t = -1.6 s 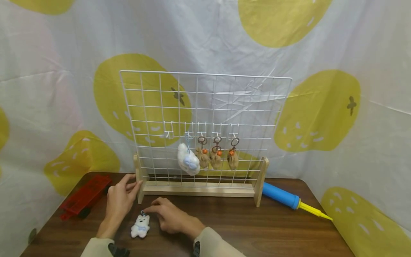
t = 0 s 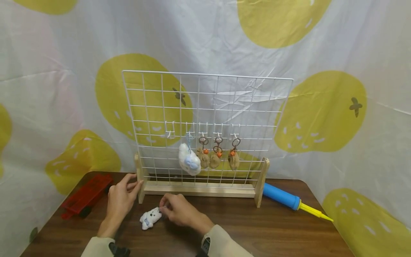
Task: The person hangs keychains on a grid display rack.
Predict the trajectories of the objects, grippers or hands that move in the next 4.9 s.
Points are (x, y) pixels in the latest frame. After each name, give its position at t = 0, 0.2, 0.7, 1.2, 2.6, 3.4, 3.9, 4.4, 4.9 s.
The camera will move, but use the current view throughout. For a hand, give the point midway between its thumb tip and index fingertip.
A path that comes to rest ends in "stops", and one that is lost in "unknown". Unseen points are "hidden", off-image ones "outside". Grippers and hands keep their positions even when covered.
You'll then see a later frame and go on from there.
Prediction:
small white plush dog keychain: (150, 218) (153, 216) (163, 203) (156, 198) (161, 158) (161, 158) (168, 153) stops
right hand: (165, 203) (165, 202) (165, 189) (163, 179) (172, 144) (171, 142) (176, 146) (219, 164) (271, 173)

